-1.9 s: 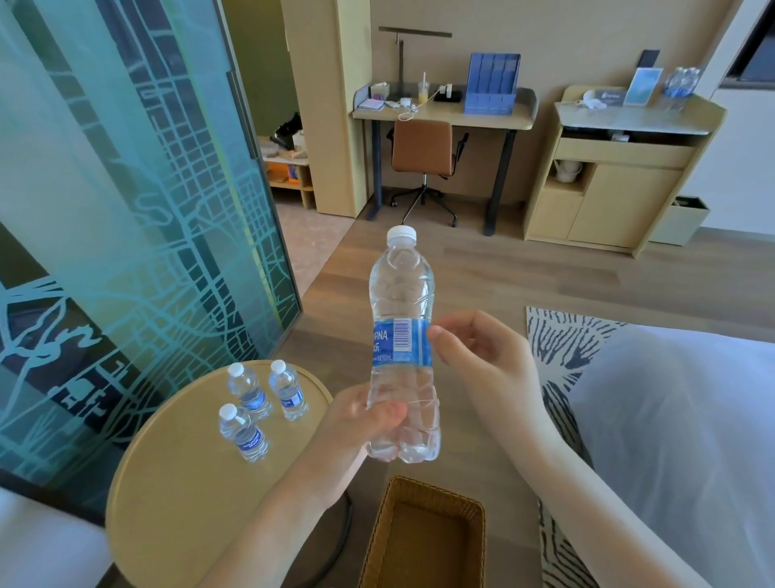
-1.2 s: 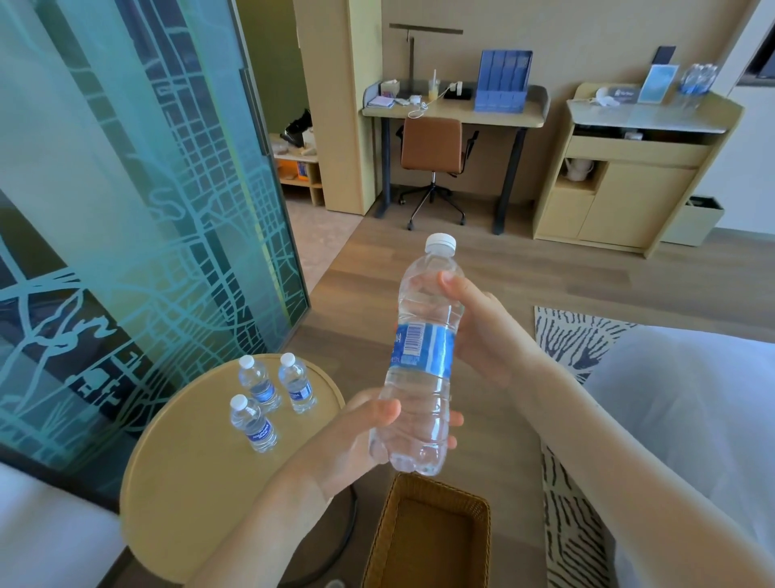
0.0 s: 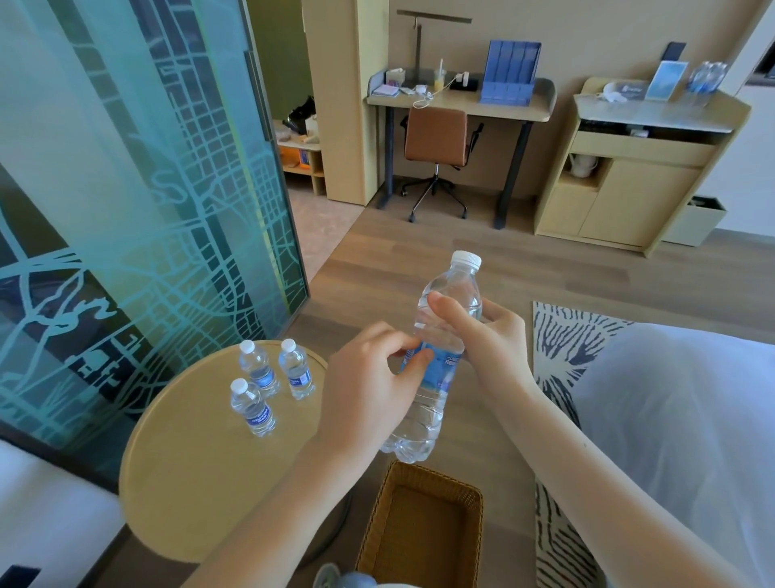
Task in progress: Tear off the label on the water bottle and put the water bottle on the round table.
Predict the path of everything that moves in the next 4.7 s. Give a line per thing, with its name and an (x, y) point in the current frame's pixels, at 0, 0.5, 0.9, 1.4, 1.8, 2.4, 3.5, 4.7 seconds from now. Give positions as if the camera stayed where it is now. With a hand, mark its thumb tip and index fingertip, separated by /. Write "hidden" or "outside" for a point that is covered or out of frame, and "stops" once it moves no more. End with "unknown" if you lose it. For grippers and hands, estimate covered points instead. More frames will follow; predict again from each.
clear water bottle: (436, 358) (439, 360) (445, 357) (447, 355) (448, 350) (448, 361) (444, 366) (445, 334)
blue bottle label: (437, 365) (438, 369) (442, 364) (446, 362) (436, 354) (432, 361) (447, 371) (447, 344)
left hand: (424, 352)/(421, 347) (427, 355)/(420, 359) (420, 348)/(430, 334) (431, 350)/(433, 336) (391, 344)/(390, 335) (388, 343)/(386, 335) (433, 353)/(421, 361) (457, 398)/(445, 361)
right hand: (432, 298)/(435, 302) (430, 303)/(437, 306) (446, 295)/(448, 304) (448, 297)/(450, 300) (449, 295)/(450, 292) (462, 298)/(435, 303) (460, 295)/(422, 305) (454, 276)/(440, 280)

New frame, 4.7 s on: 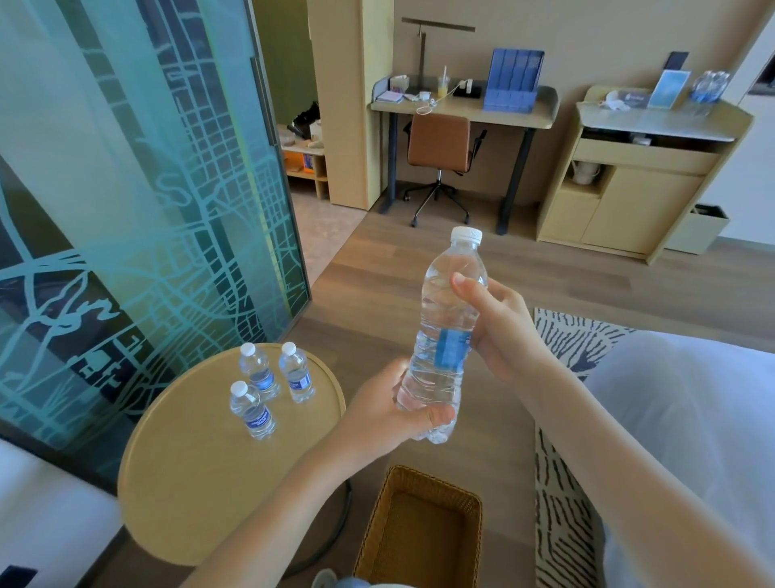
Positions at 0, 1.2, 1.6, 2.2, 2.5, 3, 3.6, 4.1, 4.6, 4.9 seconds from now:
clear water bottle: (443, 339) (396, 337) (390, 331) (379, 325) (358, 331) (277, 354) (186, 411) (128, 394) (164, 369) (177, 373)
blue bottle label: (446, 349) (434, 357) (426, 352) (430, 353) (427, 342) (348, 360) (283, 392) (250, 404) (247, 450) (254, 465)
left hand: (455, 403)/(443, 366) (410, 392)/(408, 367) (403, 380)/(401, 365) (397, 367)/(392, 367) (384, 383)/(381, 365) (309, 412)/(299, 386) (238, 443)/(220, 428) (185, 416)/(164, 396) (193, 393)/(186, 390) (200, 397)/(194, 396)
right hand: (452, 281)/(439, 286) (443, 350)/(441, 345) (444, 357)/(436, 355) (449, 353)/(443, 352) (443, 336)/(445, 331) (362, 351)/(362, 351) (294, 384)/(294, 386) (262, 400)/(262, 400) (256, 448)/(253, 443) (264, 468)/(264, 464)

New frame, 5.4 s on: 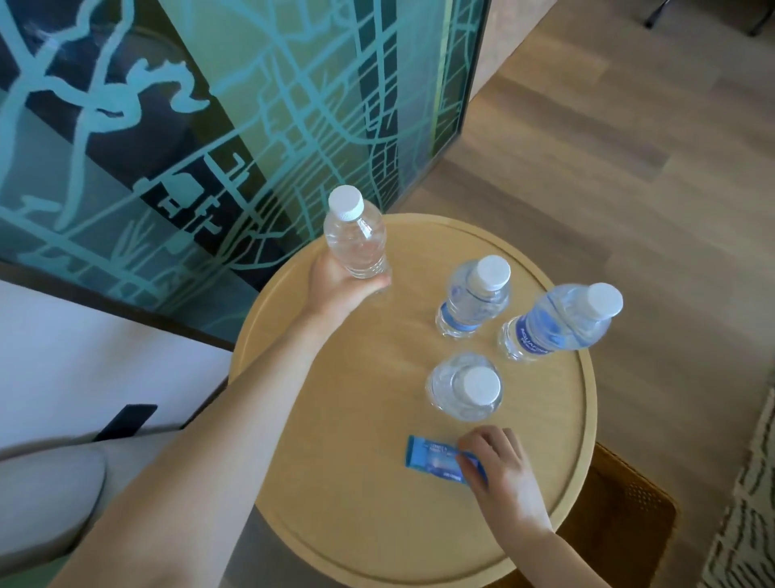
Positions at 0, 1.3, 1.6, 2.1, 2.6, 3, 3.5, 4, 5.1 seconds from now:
clear water bottle: (357, 239) (383, 248) stops
blue bottle label: (443, 459) (464, 478) stops
clear water bottle: (465, 387) (465, 387) (465, 387) (461, 386) (460, 381) (582, 457) hidden hidden hidden
left hand: (387, 284)/(374, 270) (385, 428)/(371, 387) (432, 555)/(411, 499) (489, 434)/(429, 351) (493, 418)/(469, 366) (723, 560)/(638, 421) unknown
right hand: (464, 465)/(462, 452) (536, 481)/(547, 436) (561, 545)/(567, 493) (561, 502)/(578, 452) (556, 491)/(572, 446) (706, 550)/(705, 455) unknown

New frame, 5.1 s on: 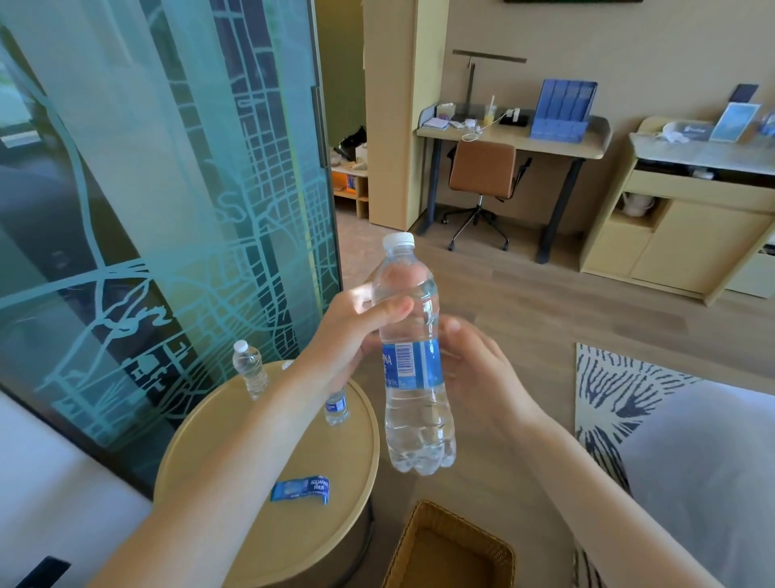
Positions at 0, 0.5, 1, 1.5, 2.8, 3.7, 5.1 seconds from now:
clear water bottle: (412, 355) (420, 388) (433, 345) (439, 367) (432, 394) (444, 376) (288, 332)
blue bottle label: (412, 363) (419, 397) (431, 356) (433, 375) (430, 394) (437, 384) (311, 341)
left hand: (407, 305)/(412, 295) (430, 341)/(411, 313) (411, 341)/(398, 329) (431, 374)/(417, 372) (397, 374)/(402, 388) (402, 408)/(394, 380) (284, 373)/(291, 352)
right hand: (440, 324)/(414, 327) (420, 320)/(404, 311) (431, 293)/(438, 275) (445, 309)/(450, 309) (458, 320)/(431, 325) (468, 316)/(450, 315) (326, 337)/(321, 343)

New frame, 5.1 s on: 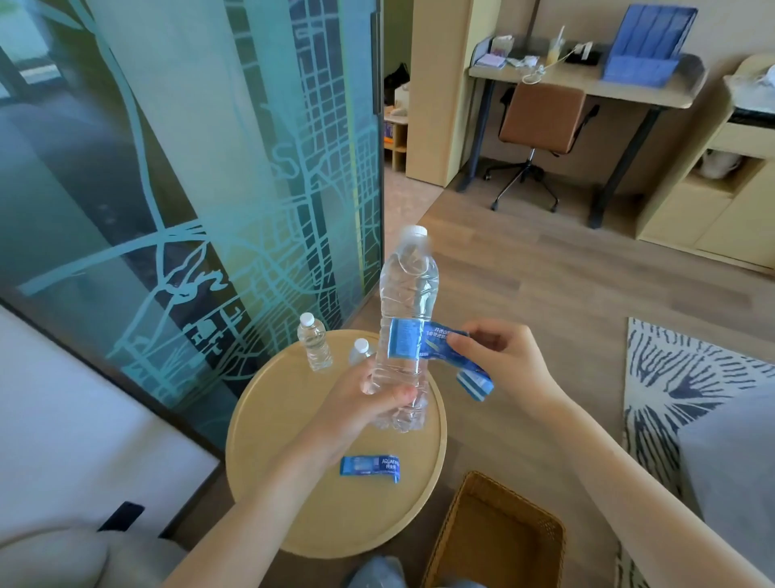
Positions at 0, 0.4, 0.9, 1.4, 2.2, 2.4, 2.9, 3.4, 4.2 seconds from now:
clear water bottle: (406, 330) (381, 351) (330, 347) (262, 309) (269, 328) (277, 345) (300, 377) (307, 383) (310, 389)
blue bottle label: (436, 343) (412, 357) (368, 351) (297, 320) (340, 373) (349, 405) (354, 444) (366, 454) (363, 459)
left hand: (420, 387)/(418, 358) (406, 409)/(397, 362) (366, 396)/(356, 360) (288, 351)/(295, 330) (293, 380)/(288, 346) (305, 394)/(296, 355) (317, 412)/(312, 397) (319, 412)/(314, 395) (326, 422)/(315, 396)
right hand: (450, 337)/(452, 347) (429, 348)/(429, 352) (389, 340)/(388, 344) (316, 318)/(314, 322) (344, 367)/(342, 369) (348, 400)/(348, 400) (348, 448)/(345, 441) (365, 459)/(366, 447) (356, 468)/(364, 446)

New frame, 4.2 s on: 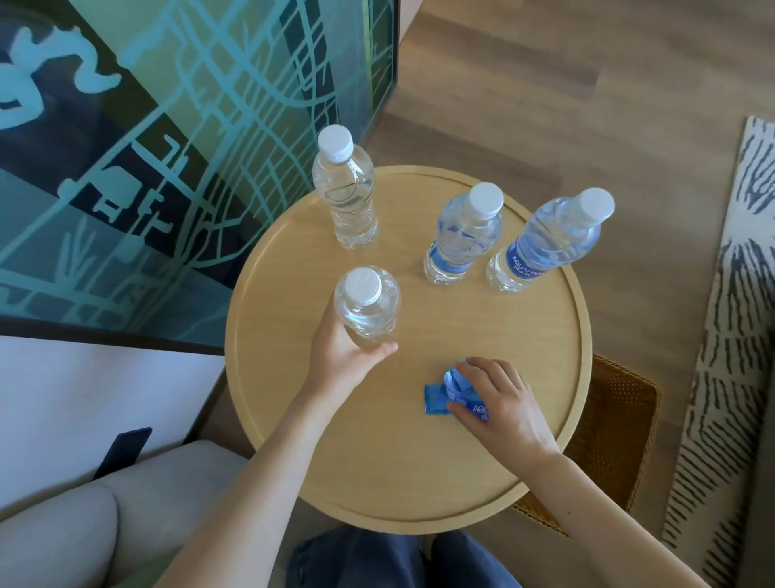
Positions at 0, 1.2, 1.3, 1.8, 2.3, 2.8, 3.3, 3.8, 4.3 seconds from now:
blue bottle label: (466, 394) (478, 409) stops
clear water bottle: (549, 240) (549, 240) (549, 240) (549, 241) (596, 272) hidden hidden hidden hidden
left hand: (395, 344)/(365, 299) (510, 363)/(499, 337) (509, 350)/(494, 328) (483, 341)/(473, 310) (514, 349)/(495, 308) outside/(716, 269) unknown
right hand: (455, 406)/(463, 372) (593, 381)/(613, 351) (586, 357)/(608, 324) (518, 270)/(570, 201) (586, 283)/(638, 238) unknown

